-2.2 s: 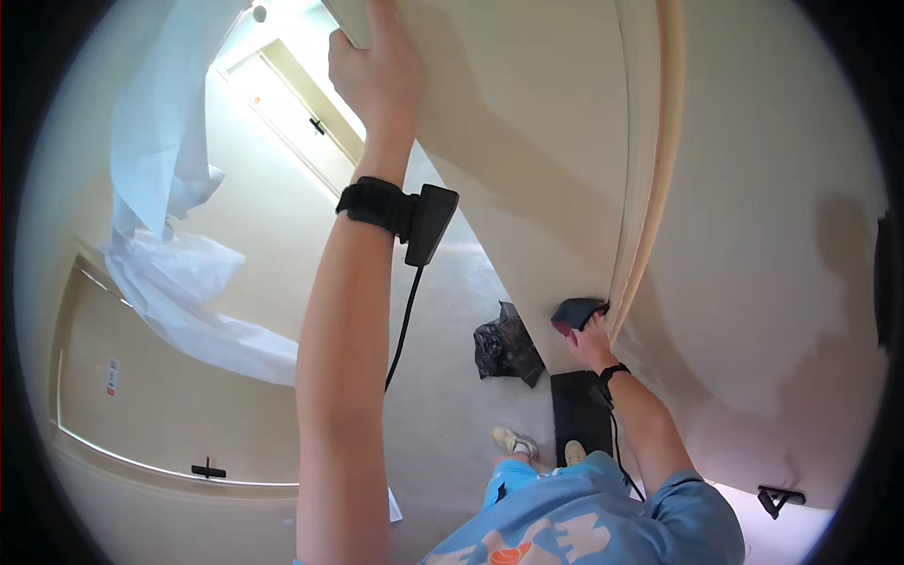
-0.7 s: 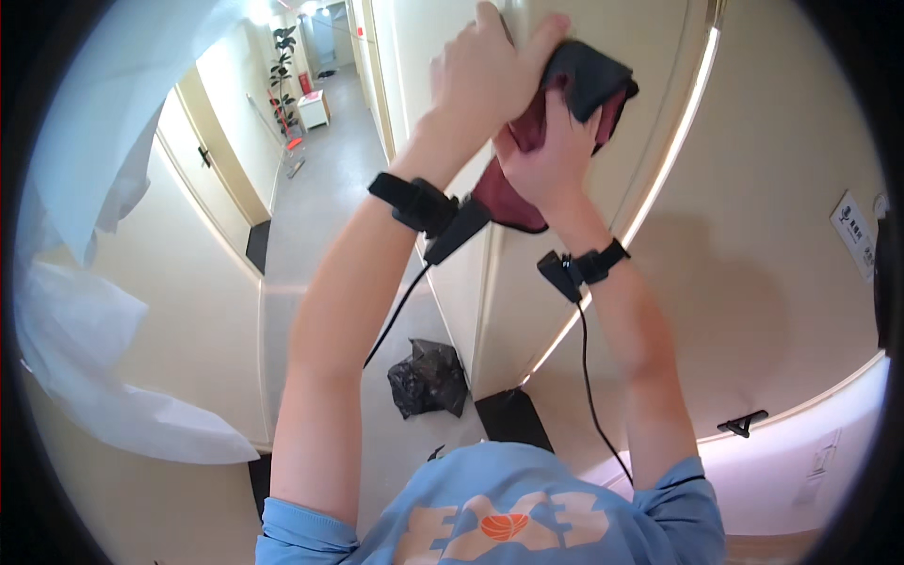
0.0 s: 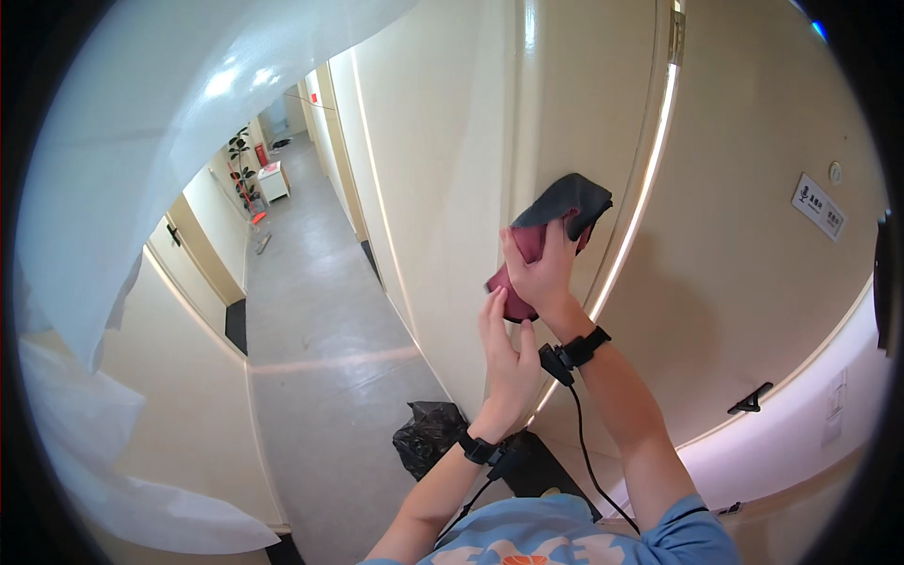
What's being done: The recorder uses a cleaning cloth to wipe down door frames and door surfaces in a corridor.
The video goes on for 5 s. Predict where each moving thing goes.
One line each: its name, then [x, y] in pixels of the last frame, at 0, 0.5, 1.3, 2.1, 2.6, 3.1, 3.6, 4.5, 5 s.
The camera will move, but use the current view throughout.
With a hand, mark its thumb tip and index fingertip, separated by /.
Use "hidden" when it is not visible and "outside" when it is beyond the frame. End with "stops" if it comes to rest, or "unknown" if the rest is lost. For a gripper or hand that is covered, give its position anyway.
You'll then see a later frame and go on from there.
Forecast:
dark gray and maroon cleaning cloth: [554, 226] [544, 235] [517, 145] [513, 299] [511, 335] [487, 206] [489, 378] [491, 355] [483, 402]
left hand: [524, 322]/[504, 289] [514, 310]/[500, 273] [506, 98]/[476, 43] [501, 276]/[492, 254] [500, 315]/[495, 292] [503, 168]/[475, 121] [488, 359]/[486, 347] [521, 346]/[506, 345] [486, 385]/[475, 372]
right hand: [506, 235]/[529, 216] [506, 273]/[516, 246] [551, 400]/[543, 384] [581, 505]/[582, 504] [517, 206]/[557, 147] [528, 206]/[543, 155] [528, 213]/[540, 159] [525, 208]/[535, 160] [519, 215]/[529, 168]

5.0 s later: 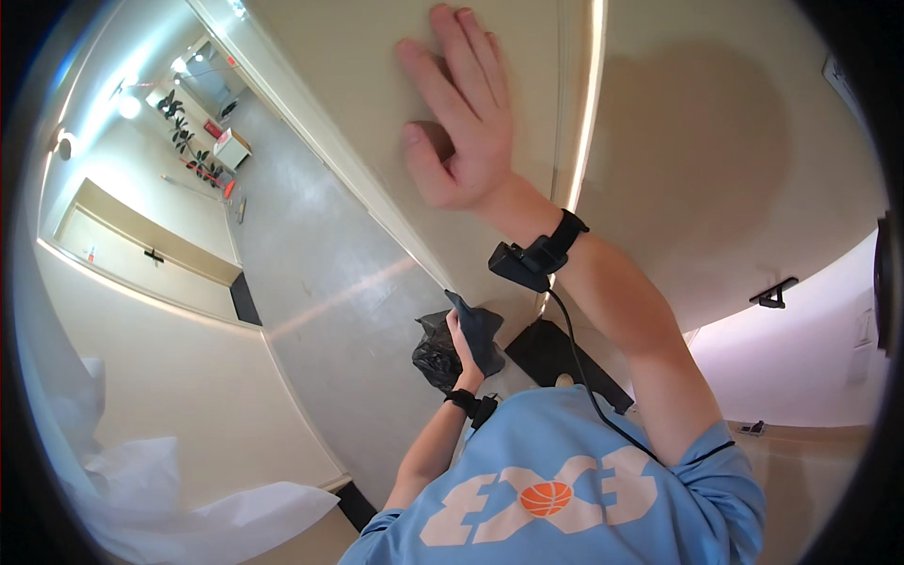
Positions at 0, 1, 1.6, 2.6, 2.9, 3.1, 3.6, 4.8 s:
dark gray and maroon cleaning cloth: [479, 333] [480, 306] [487, 324] [398, 157] [422, 210] [456, 261] [400, 219] [388, 205]
left hand: [478, 313]/[462, 300] [466, 296]/[486, 291] [491, 322]/[468, 307] [434, 173]/[384, 118] [441, 211]/[404, 171] [461, 262]/[451, 237] [421, 191]/[367, 163] [394, 171]/[342, 137]
right hand: [419, 131]/[401, 56] [436, 124]/[421, 49] [446, 114]/[448, 35] [448, 119]/[440, 40] [442, 126]/[430, 45] [446, 126]/[429, 50] [421, 125]/[423, 51] [464, 121]/[430, 62]

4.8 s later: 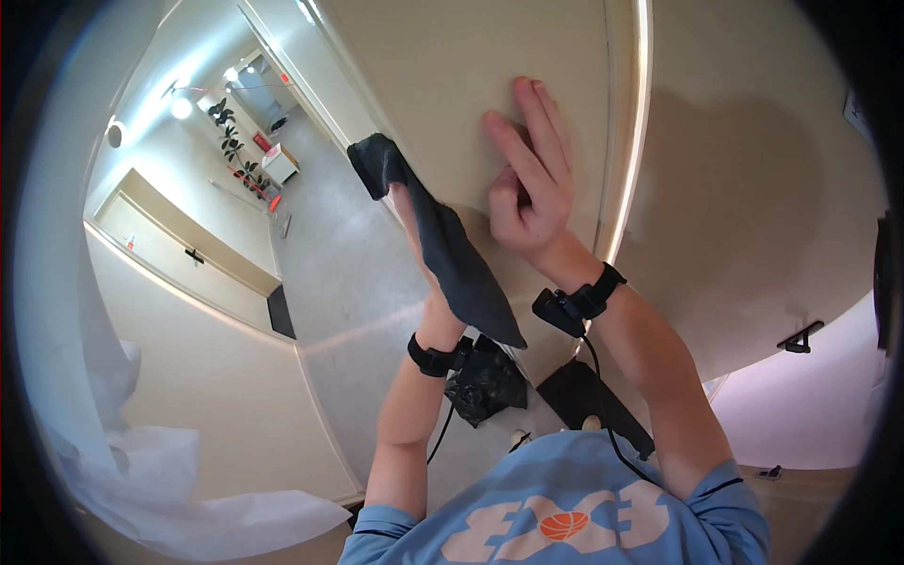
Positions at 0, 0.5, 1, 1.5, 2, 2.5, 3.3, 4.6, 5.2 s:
dark gray and maroon cleaning cloth: [442, 244] [493, 320] [463, 278] [495, 312] [475, 282] [463, 230] [437, 173] [458, 89] [580, 53]
left hand: [449, 214]/[404, 179] [497, 307]/[484, 286] [469, 252]/[452, 224] [489, 300]/[490, 280] [487, 266]/[458, 231] [471, 220]/[450, 191] [446, 163]/[424, 119] [382, 74]/[316, 42] [422, 126]/[326, 87]
right hand: [515, 174]/[487, 120] [517, 176]/[489, 120] [512, 177]/[486, 123] [520, 174]/[490, 118] [518, 173]/[496, 118] [526, 169]/[500, 112] [526, 169]/[503, 114] [471, 184]/[502, 108] [521, 72]/[562, 22]

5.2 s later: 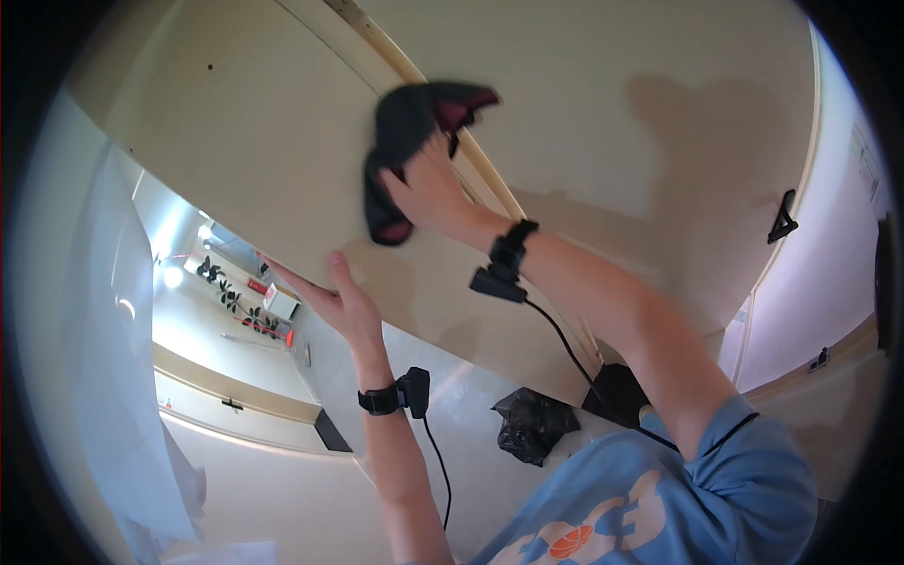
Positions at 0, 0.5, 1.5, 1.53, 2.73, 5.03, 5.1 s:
dark gray and maroon cleaning cloth: [412, 136] [524, 238] [487, 185] [487, 183] outside [526, 244] [534, 261]
left hand: [325, 253]/[265, 251] [316, 253]/[263, 251] [318, 259]/[272, 254] [317, 259]/[272, 254] [336, 261]/[283, 254] [328, 260]/[271, 258] [325, 260]/[270, 259]
right hand: [382, 175]/[388, 122] [503, 245]/[513, 213] [454, 204]/[462, 173] [453, 203]/[461, 174] outside [503, 256]/[513, 225] [515, 272]/[524, 245]

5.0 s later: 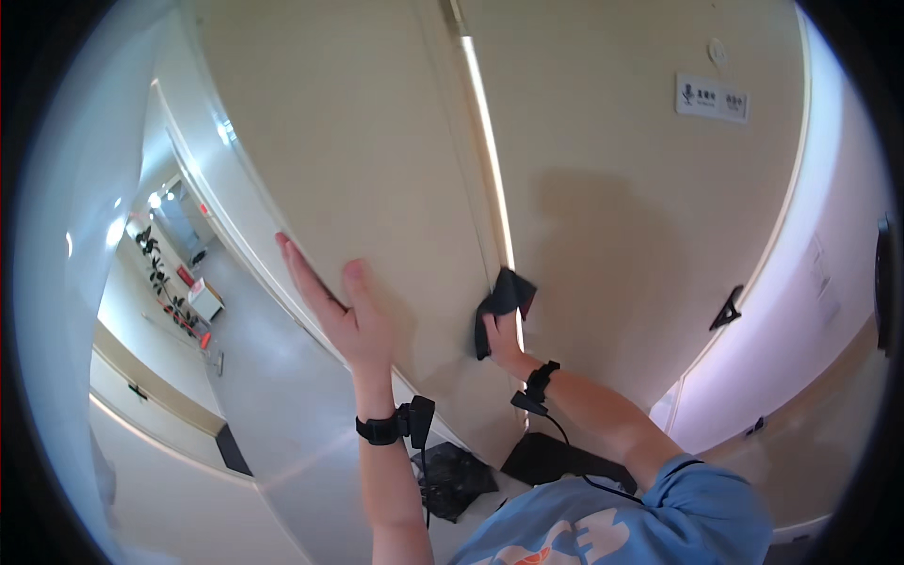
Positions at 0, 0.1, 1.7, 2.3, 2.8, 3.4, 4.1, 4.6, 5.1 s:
dark gray and maroon cleaning cloth: [503, 301] [505, 318] [632, 558] outside outside outside hidden hidden hidden
right hand: [480, 308]/[494, 281] [485, 325]/[498, 302] outside/[642, 553] outside outside unknown

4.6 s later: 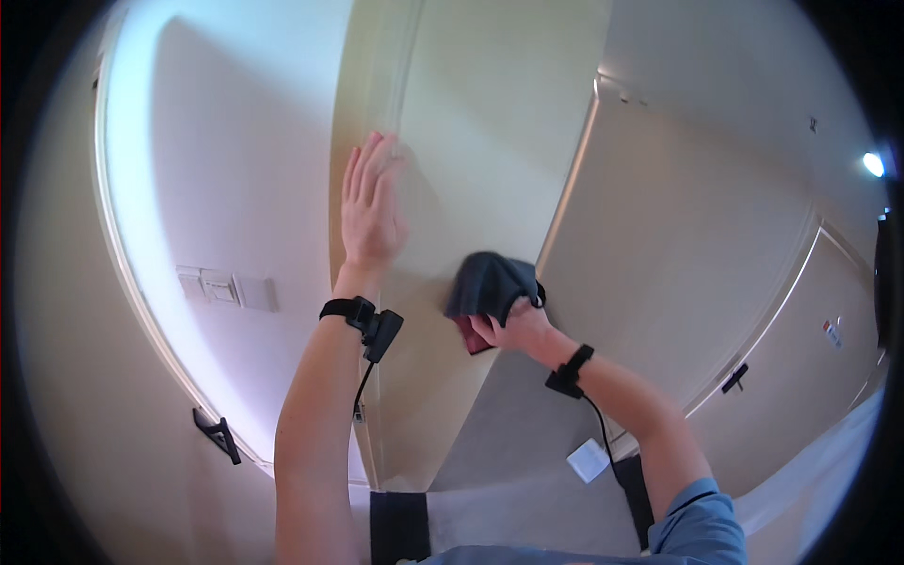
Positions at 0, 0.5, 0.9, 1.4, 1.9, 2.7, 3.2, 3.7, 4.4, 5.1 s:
dark gray and maroon cleaning cloth: [490, 294] [575, 34] [528, 82] [536, 154] [427, 295] [479, 100] [490, 118] [549, 79] [532, 74] [545, 100]
left hand: [385, 185]/[402, 157] [392, 190]/[405, 172] [402, 193]/[418, 177] [384, 86]/[387, 62] [383, 74]/[371, 43] [374, 113]/[374, 63] [375, 180]/[382, 102] [386, 180]/[391, 101] [401, 165]/[393, 99] unknown
right hand: [479, 318]/[478, 291] [551, 18]/[565, 12] [491, 82]/[519, 49] [499, 161]/[524, 144] [414, 317]/[417, 284] [466, 67]/[492, 53] [472, 80]/[501, 58] [536, 12]/outside [550, 20]/[580, 5] [531, 61]/[563, 42]

